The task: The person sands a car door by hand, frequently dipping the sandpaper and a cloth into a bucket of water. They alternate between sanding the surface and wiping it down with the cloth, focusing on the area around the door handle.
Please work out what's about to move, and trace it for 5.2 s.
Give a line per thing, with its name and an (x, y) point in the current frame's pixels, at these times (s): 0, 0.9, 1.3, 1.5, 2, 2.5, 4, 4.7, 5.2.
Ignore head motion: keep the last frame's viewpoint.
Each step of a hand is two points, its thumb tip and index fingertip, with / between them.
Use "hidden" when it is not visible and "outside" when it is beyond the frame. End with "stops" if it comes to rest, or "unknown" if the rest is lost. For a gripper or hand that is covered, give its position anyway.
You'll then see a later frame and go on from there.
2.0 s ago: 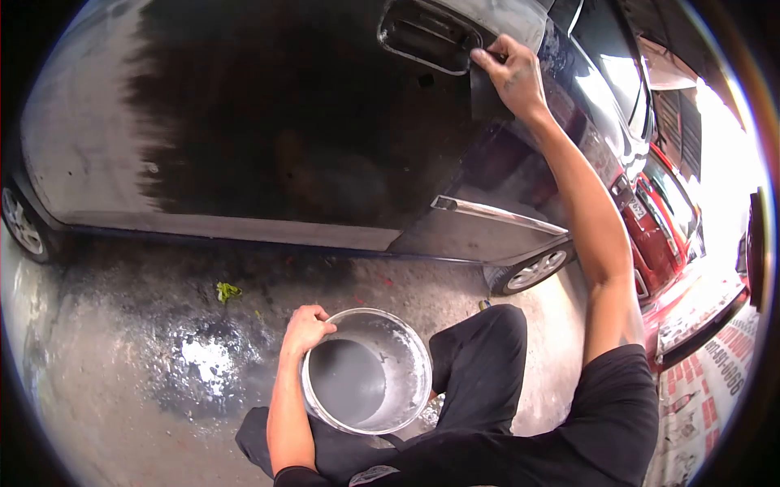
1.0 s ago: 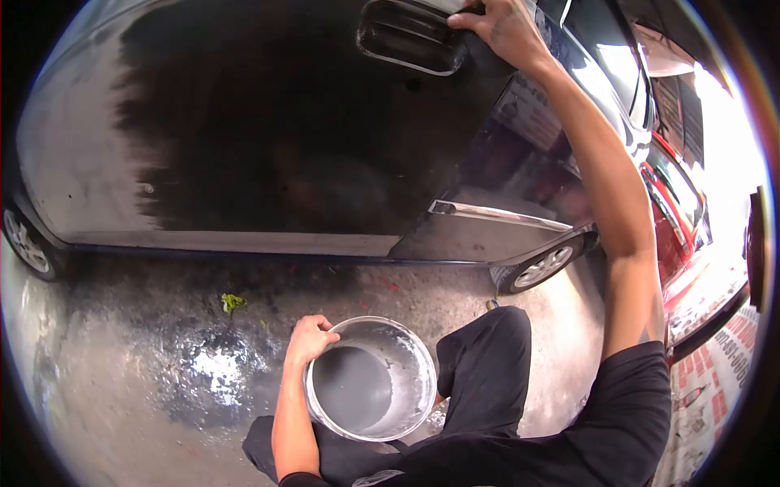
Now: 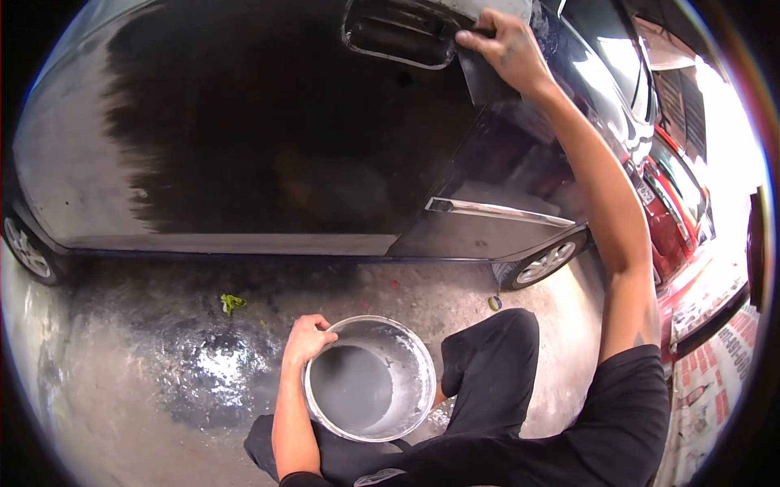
dark sandpaper sheet: (483, 73) (478, 76) (470, 43) (480, 52) (480, 56) (454, 89) (476, 64) (401, 247) (362, 334)
left hand: (335, 338)/(328, 332) (334, 337)/(327, 331) (334, 336)/(327, 330) (335, 336)/(328, 329) (334, 338)/(327, 332) (333, 338)/(327, 332) (333, 338)/(327, 332) (334, 337)/(328, 329) (370, 338)/(345, 319)
right hand: (456, 31)/(478, 29) (454, 31)/(474, 30) (450, 17)/(471, 14) (454, 18)/(470, 13) (453, 26)/(481, 23) (444, 39)/(463, 36) (452, 26)/(475, 26) (360, 386)/(357, 385) (372, 325)/(366, 320)

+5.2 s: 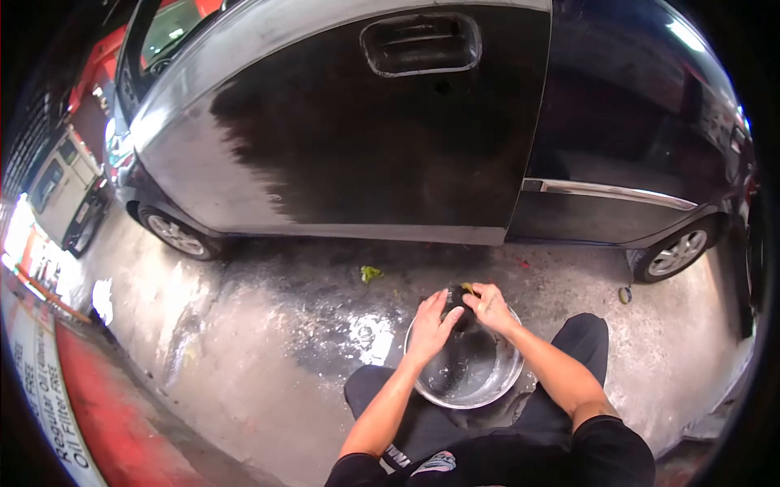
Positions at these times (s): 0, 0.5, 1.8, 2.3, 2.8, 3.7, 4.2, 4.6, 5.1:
dark sandpaper sheet: (456, 304) (419, 256) (364, 34) (370, 50) (365, 37) (369, 47) (374, 64) (370, 64) (367, 34)
left hand: (458, 309)/(443, 290) (427, 247)/(425, 233) (383, 32)/(372, 32) (387, 42)/(372, 40) (385, 32)/(372, 34) (387, 39)/(376, 45) (393, 53)/(381, 57) (385, 51)/(377, 56) (388, 32)/(376, 29)
right hand: (466, 298)/(464, 294) (471, 171)/(468, 158) outside outside outside (509, 3)/outside (514, 3)/outside stops

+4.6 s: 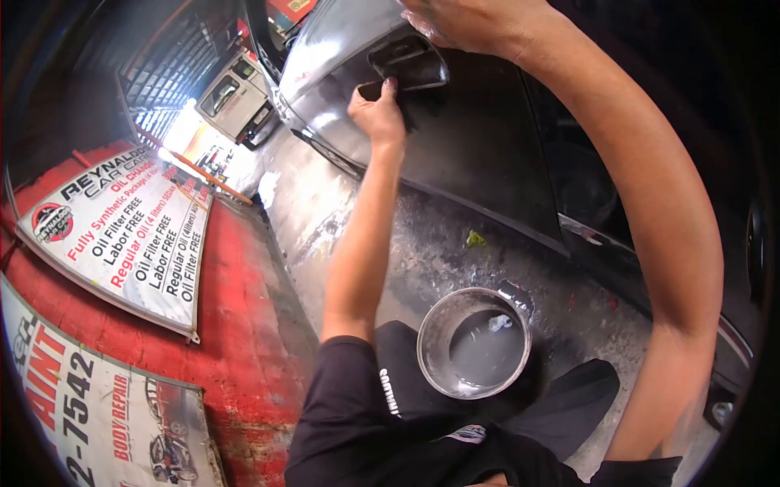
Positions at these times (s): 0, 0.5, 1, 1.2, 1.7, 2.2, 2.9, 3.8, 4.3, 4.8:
dark sandpaper sheet: (372, 91) (358, 69) (362, 84) (369, 82) (389, 77) (401, 69) (407, 68) (404, 68) (377, 77) (379, 80)
left hand: (387, 74)/(381, 81) (380, 58)/(370, 58) (384, 73)/(376, 73) (389, 70)/(381, 71) (408, 65)/(401, 62) (414, 59)/(406, 58) (417, 57)/(407, 53) (419, 58)/(408, 55) (400, 61)/(393, 62) (400, 66)/(397, 66)
right hand: (428, 6)/outside (430, 2)/outside (420, 1)/outside (423, 0)/outside (419, 3)/outside (416, 9)/outside (413, 10)/outside (412, 17)/outside (413, 16)/outside (422, 15)/outside

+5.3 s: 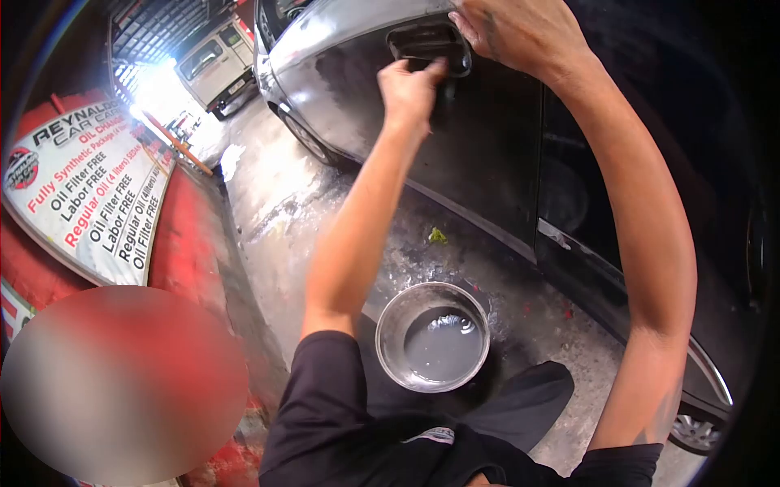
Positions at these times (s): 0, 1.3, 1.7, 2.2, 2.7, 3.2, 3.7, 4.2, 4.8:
dark sandpaper sheet: (419, 66) (379, 43) (384, 37) (384, 35) (368, 55) (366, 31) (371, 49) (368, 41) (382, 30)
left hand: (437, 59)/(431, 56) (395, 36)/(375, 42) (394, 34)/(374, 40) (396, 36)/(370, 41) (380, 46)/(372, 47) (388, 33)/(376, 33) (391, 40)/(377, 45) (391, 40)/(379, 42) (395, 32)/(373, 33)

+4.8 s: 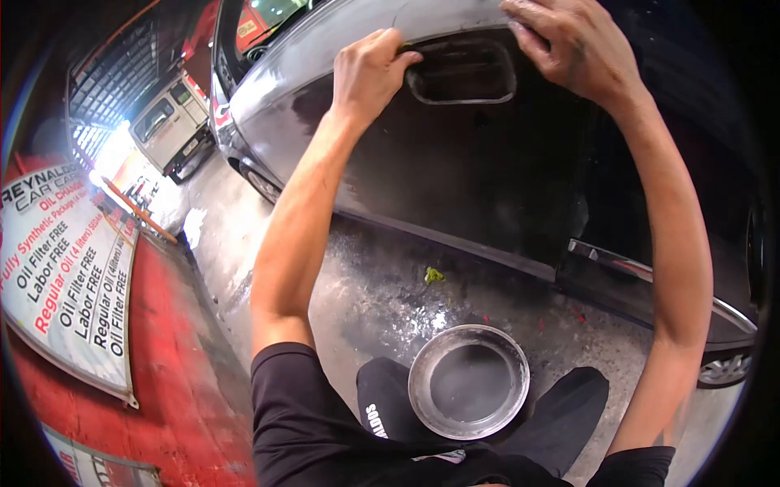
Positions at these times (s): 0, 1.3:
dark sandpaper sheet: (401, 51) (384, 60)

